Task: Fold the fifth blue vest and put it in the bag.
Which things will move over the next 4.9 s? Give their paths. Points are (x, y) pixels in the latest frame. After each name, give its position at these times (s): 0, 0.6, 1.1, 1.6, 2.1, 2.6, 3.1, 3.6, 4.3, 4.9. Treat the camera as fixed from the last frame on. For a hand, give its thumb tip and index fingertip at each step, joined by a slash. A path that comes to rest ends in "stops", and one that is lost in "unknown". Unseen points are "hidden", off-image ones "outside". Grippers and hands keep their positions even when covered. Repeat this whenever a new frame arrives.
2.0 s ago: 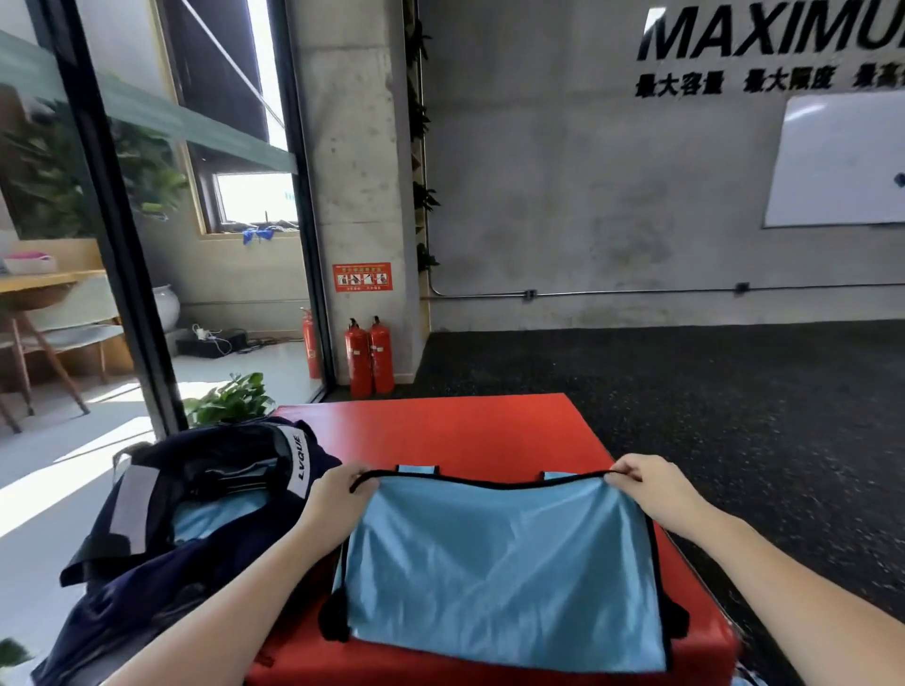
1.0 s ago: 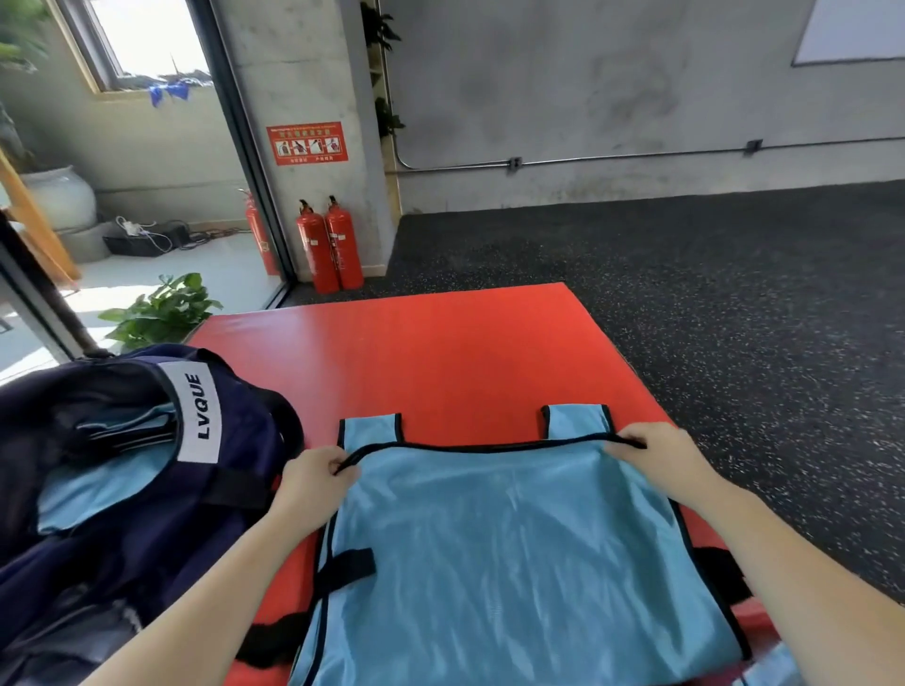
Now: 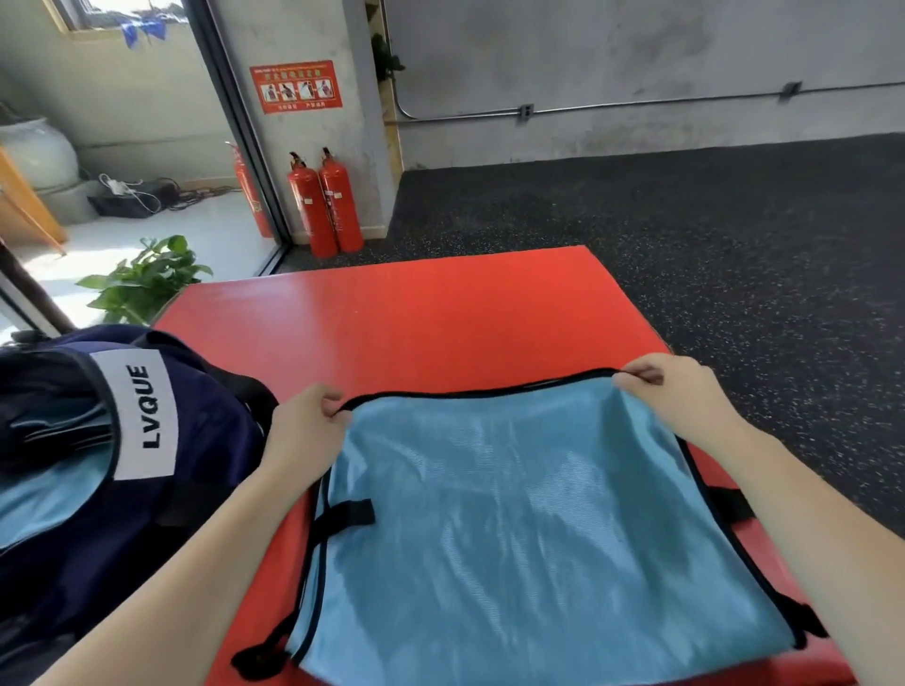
light blue vest with black trim: (530, 526) (514, 534) (504, 534) (513, 514) (538, 434) (532, 404) (549, 426) (529, 521) (503, 576) (541, 681)
left hand: (343, 411)/(343, 399) (473, 563)/(448, 488) (340, 569)/(332, 524) (439, 584)/(403, 517) (448, 425)/(442, 376) (476, 380)/(467, 346) (610, 578)/(570, 556) (439, 685)/(442, 667) outside (347, 668)/outside
right hand: (614, 379)/(620, 377) (550, 555)/(556, 480) (608, 537)/(629, 469) (577, 550)/(595, 476) (556, 498)/(581, 446) (541, 478)/(562, 438) (622, 517)/(629, 499) (678, 594)/(665, 593) outside/(643, 682) (676, 615)/(675, 635)

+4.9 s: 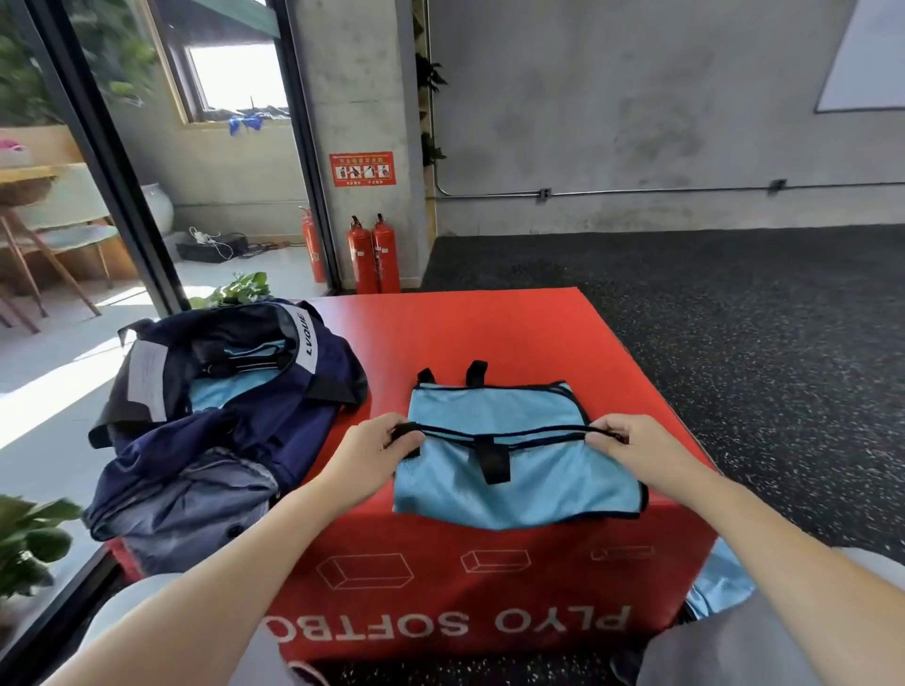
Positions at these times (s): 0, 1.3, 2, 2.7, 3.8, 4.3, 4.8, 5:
light blue vest with black trim: (512, 453) (502, 440) (489, 442) (506, 446) (494, 427) (504, 410) (495, 408) (492, 405)
left hand: (418, 434)/(407, 450) (431, 390)/(411, 376) (435, 372)/(437, 370) (436, 372)/(429, 379) (525, 383)/(513, 374) (516, 411)/(513, 394) (461, 476)/(459, 455) (471, 475)/(459, 454)
right hand: (587, 440)/(585, 449) (532, 389)/(535, 378) (487, 397)/(478, 383) (522, 391)/(522, 386) (542, 436)/(563, 438) (555, 445)/(553, 435) (553, 468)/(540, 468) (546, 460)/(543, 464)

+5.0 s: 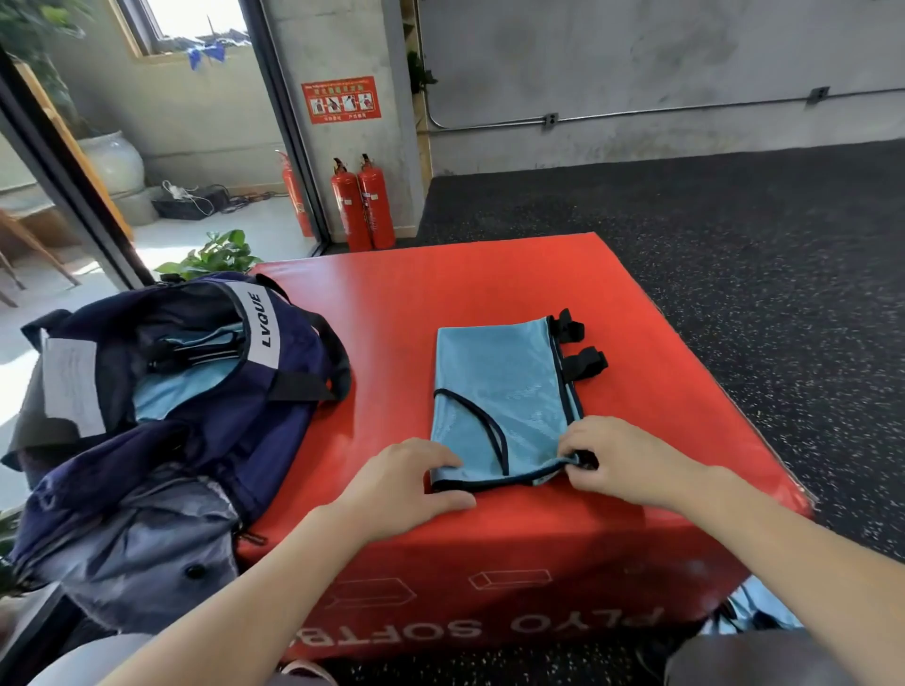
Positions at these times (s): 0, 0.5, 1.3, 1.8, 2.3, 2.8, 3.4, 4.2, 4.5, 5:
light blue vest with black trim: (501, 402) (502, 396) (516, 407) (516, 405) (511, 405) (506, 403) (508, 384) (497, 370) (496, 366) (512, 392)
left hand: (477, 498)/(462, 463) (447, 466)/(449, 469) (445, 368)/(442, 386) (470, 378)/(444, 370) (444, 406)/(450, 391) (456, 384)/(470, 364) (475, 406)/(470, 403) (484, 427)/(478, 418) (473, 406)/(474, 407) (478, 387)/(469, 400)
right hand: (571, 471)/(567, 473) (572, 460)/(573, 463) (556, 362)/(551, 366) (538, 356)/(537, 361) (533, 356)/(534, 360) (525, 362)/(527, 338) (543, 381)/(554, 386) (509, 418)/(511, 420) (525, 427)/(527, 411) (538, 395)/(548, 398)

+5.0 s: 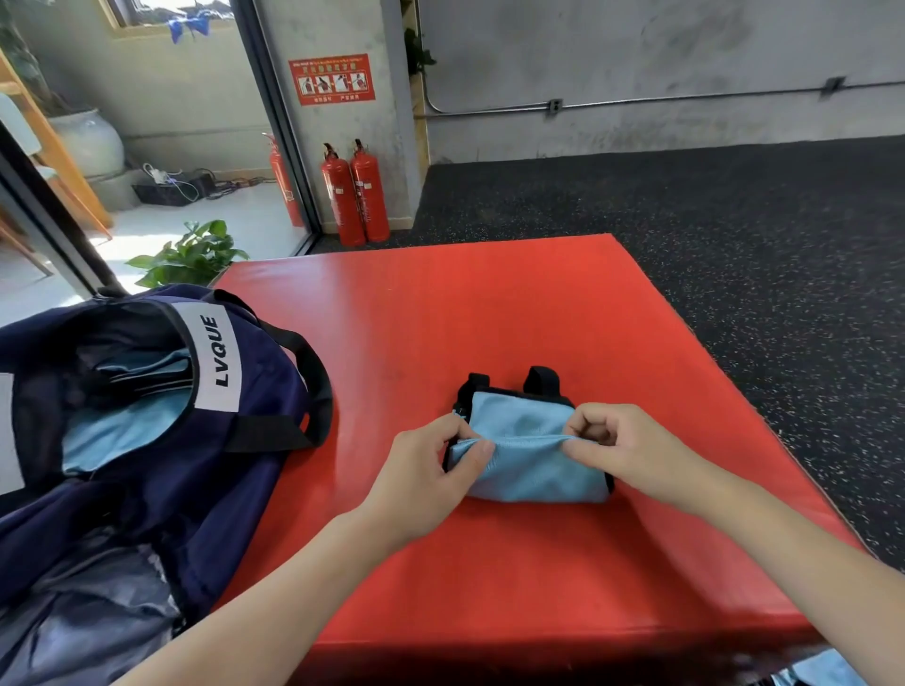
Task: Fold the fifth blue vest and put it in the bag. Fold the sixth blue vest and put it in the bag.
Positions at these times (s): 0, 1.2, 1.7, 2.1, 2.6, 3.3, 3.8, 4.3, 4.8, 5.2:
light blue vest with black trim: (530, 447) (535, 479) (511, 471) (507, 473) (473, 460) (151, 450) (15, 412) (124, 393) (90, 403) (90, 403)
left hand: (488, 443)/(477, 458) (515, 453)/(523, 456) (500, 475)/(486, 493) (482, 452)/(489, 439) (438, 441)/(448, 433) (107, 469)/(83, 435) outside (100, 430)/(90, 400) (102, 426)/(91, 401) (429, 485)/(425, 440)
right hand: (561, 449)/(574, 454) (550, 433)/(578, 437) (532, 461)/(553, 448) (534, 481)/(531, 466) (507, 502)/(502, 464) (247, 433)/(228, 431) (94, 390)/(87, 364) (170, 420)/(184, 395) (154, 424)/(154, 400) (509, 484)/(502, 463)

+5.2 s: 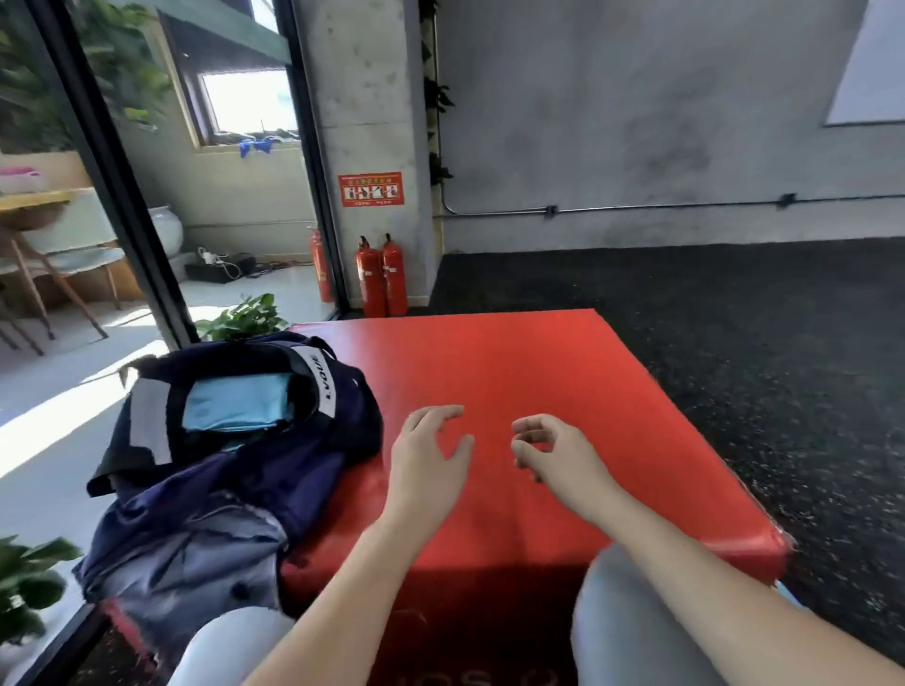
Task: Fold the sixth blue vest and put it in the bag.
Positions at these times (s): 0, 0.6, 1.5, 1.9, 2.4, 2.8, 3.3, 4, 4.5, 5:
light blue vest with black trim: hidden (854, 682) (795, 643) (791, 640) outside outside outside (674, 197) (553, 267) (551, 428)
left hand: (469, 439)/(467, 410) (816, 637)/(812, 625) outside/(784, 674) (801, 685)/(792, 668) outside outside outside outside (562, 89)/(482, 88) (559, 310)/(552, 283)
right hand: (517, 449)/(513, 434) (867, 648)/(866, 641) outside outside outside outside outside outside (660, 62)/(665, 74) (608, 354)/(607, 333)

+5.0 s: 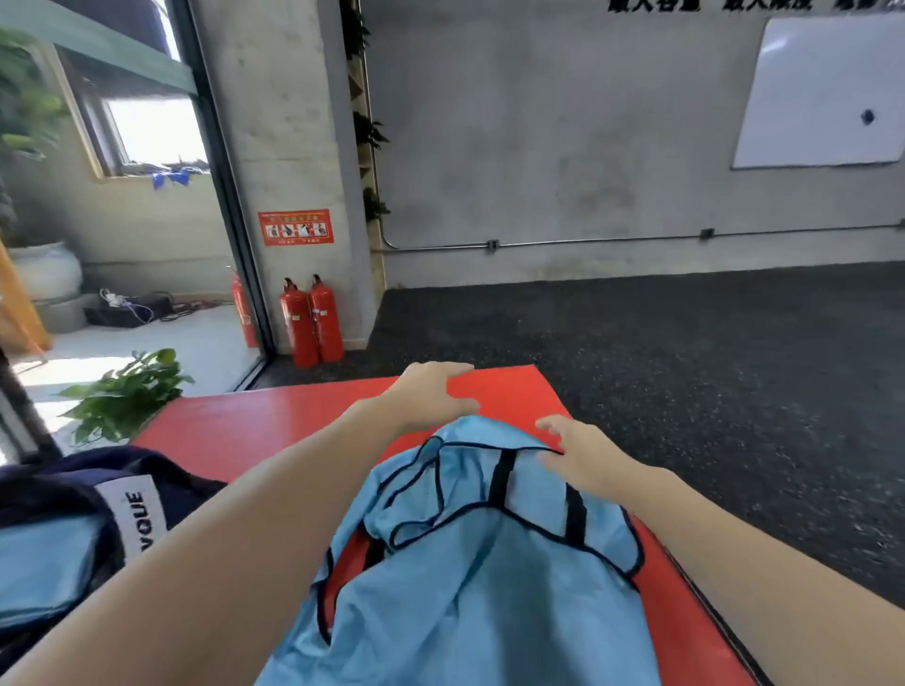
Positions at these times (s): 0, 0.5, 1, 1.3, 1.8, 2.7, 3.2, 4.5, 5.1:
light blue vest with black trim: (474, 566) (487, 606) (473, 608) (463, 605) (466, 597) (377, 369) (413, 446) (428, 622) (442, 558)
left hand: (476, 406)/(469, 366) (378, 592)/(384, 556) (337, 577)/(321, 557) (323, 547)/(315, 567) (258, 396)/(257, 373) unknown
right hand: (541, 456)/(539, 424) (512, 588)/(508, 571) (379, 551)/(425, 564) (392, 515)/(417, 533) (471, 380)/(482, 364) outside (608, 155)/(597, 132) (512, 652)/(524, 616) (529, 554)/(540, 515)

